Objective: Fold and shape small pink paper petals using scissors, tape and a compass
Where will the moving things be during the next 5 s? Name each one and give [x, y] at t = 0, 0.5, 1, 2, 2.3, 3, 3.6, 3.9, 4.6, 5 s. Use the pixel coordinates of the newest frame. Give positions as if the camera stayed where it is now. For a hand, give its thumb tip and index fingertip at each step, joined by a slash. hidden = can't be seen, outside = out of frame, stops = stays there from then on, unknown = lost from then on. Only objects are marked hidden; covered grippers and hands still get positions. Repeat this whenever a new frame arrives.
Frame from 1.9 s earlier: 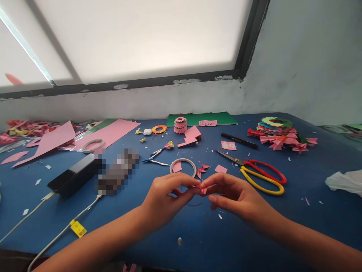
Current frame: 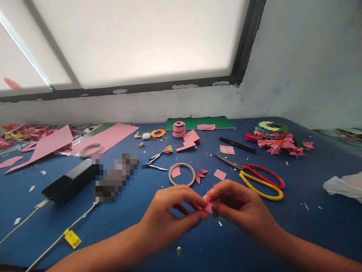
folded pink paper petal: [208, 207] [204, 205] [205, 207] [208, 203] [205, 198] [206, 197] [197, 203] stops
red and yellow scissors: [251, 175] [251, 175] [251, 175] [251, 175] [251, 175] [251, 175] [249, 175] [246, 173] [235, 167] [243, 183]
left hand: [206, 215]/[209, 209] [203, 209]/[207, 206] [202, 214]/[206, 212] [211, 210]/[206, 200] [206, 200]/[205, 195] [206, 203]/[209, 203] [175, 178]/[184, 178] [176, 191]/[186, 191] [180, 168]/[184, 171] [173, 159]/[181, 159]
right hand: [210, 205]/[208, 202] [207, 210]/[204, 205] [207, 213]/[205, 208] [207, 207]/[205, 202] [208, 204]/[201, 194] [208, 197]/[205, 196] [251, 172]/[264, 174] [243, 176]/[253, 176] [233, 174]/[230, 166] [231, 190]/[236, 189]

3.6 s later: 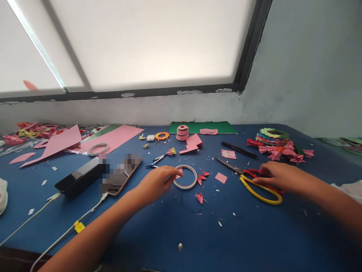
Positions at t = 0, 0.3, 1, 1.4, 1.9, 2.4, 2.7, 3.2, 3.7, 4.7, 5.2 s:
white tape roll: [185, 177] [185, 177] [189, 170] [186, 166] [164, 176] [169, 181] [171, 182] [173, 184] [174, 186] [176, 186] [177, 186]
red and yellow scissors: [249, 178] [247, 177] [236, 170] [243, 184] [241, 209] [244, 217] [245, 218] [246, 220] [247, 222] [246, 225] [246, 226]
left hand: [179, 177]/[187, 178] [180, 190]/[189, 190] [184, 168]/[188, 171] [179, 159]/[186, 159] [190, 181]/[191, 178] [189, 190]/[200, 184] [193, 192]/[202, 191] [193, 197]/[203, 195] [196, 201]/[202, 200] [197, 199]/[204, 203] [198, 200]/[205, 202]
right hand: [252, 176]/[264, 179] [244, 179]/[254, 180] [234, 176]/[231, 169] [232, 190]/[236, 190] [232, 217]/[236, 221] [235, 227]/[252, 227] [237, 231]/[252, 227] [234, 226]/[251, 230] [236, 228]/[250, 236] [233, 232]/[248, 240] [236, 234]/[246, 239]

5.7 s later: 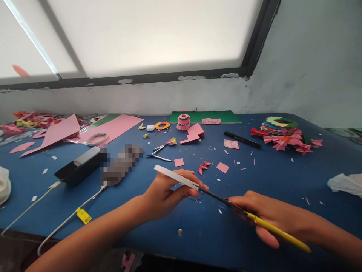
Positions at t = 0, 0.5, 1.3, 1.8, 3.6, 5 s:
white tape roll: [176, 177] [176, 176] [177, 177] [178, 178] [152, 174] [167, 183]
red and yellow scissors: [247, 214] [247, 214] [247, 215] [247, 216] [251, 188] [232, 200]
left hand: [199, 193]/[205, 191] [198, 189]/[205, 189] [200, 193]/[205, 193] [200, 195]/[205, 194] [179, 179]/[186, 171] [185, 182]/[177, 162]
right hand: [236, 219]/[247, 226] [233, 220]/[242, 227] [236, 222]/[250, 228] [238, 222]/[250, 225] [247, 201]/[255, 199] [222, 212]/[236, 205]

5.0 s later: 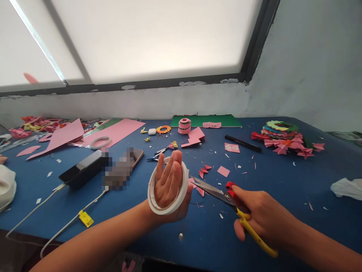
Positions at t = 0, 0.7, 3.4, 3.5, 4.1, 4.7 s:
white tape roll: [168, 186] [169, 189] [163, 197] [164, 197] [165, 196] [154, 149]
red and yellow scissors: [233, 204] [234, 202] [227, 209] [227, 209] [226, 208] [234, 183]
small piece of white tape: hidden hidden hidden hidden [183, 186] [198, 150]
left hand: [185, 185]/[177, 165] [187, 189]/[180, 170] [179, 173]/[165, 167] [179, 172]/[167, 164] [179, 174]/[168, 165] [171, 162]/[168, 169]
right hand: [223, 216]/[237, 209] [223, 219]/[238, 207] [217, 226]/[227, 208] [218, 225]/[228, 209] [219, 220]/[235, 216] [226, 183]/[231, 191]

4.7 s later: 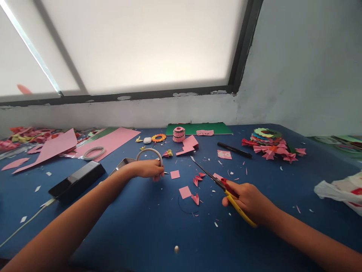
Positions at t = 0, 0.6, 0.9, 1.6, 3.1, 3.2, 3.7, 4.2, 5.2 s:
folded pink paper petal: [196, 199] [196, 199] [196, 199] [196, 199] [196, 199] [196, 199] [206, 201] [210, 197] [208, 197]
white tape roll: [149, 159] [168, 170] stops
red and yellow scissors: [227, 191] [226, 195] [223, 194] [239, 180] stops
small piece of white tape: [192, 159] [184, 179] [177, 171] [202, 189] hidden hidden hidden [213, 194] [210, 198]
left hand: [166, 171]/[164, 179] [184, 170]/[186, 184] [178, 166]/[183, 173] [202, 193]/[209, 200] [196, 200]/[201, 182] [198, 202]/[202, 181] [207, 195]/[202, 177] [209, 194]/[204, 177] [208, 191]/[201, 174]
right hand: [220, 191]/[225, 199] [220, 206]/[228, 194] [218, 202]/[227, 188] [210, 194]/[202, 188] [202, 196]/[203, 186] [204, 196]/[204, 186] [206, 199]/[208, 190] [215, 194]/[218, 197] [210, 198]/[212, 200]

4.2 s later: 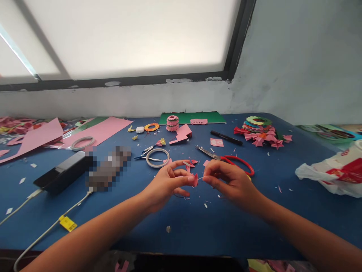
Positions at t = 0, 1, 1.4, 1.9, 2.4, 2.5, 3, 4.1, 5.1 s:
left hand: [197, 178]/[193, 163] [196, 176]/[191, 160] [196, 177]/[191, 161] [197, 178]/[192, 161] [196, 178]/[191, 161] [196, 177]/[191, 161] [197, 177]/[190, 159] [196, 175]/[189, 161] [193, 175]/[186, 157]
right hand: [203, 177]/[206, 180] [198, 182]/[200, 184] [198, 184]/[199, 185] [200, 182]/[197, 184] [202, 183]/[196, 179] [203, 184]/[197, 178] [204, 184]/[199, 175] [198, 186]/[199, 180] [197, 191]/[187, 173]

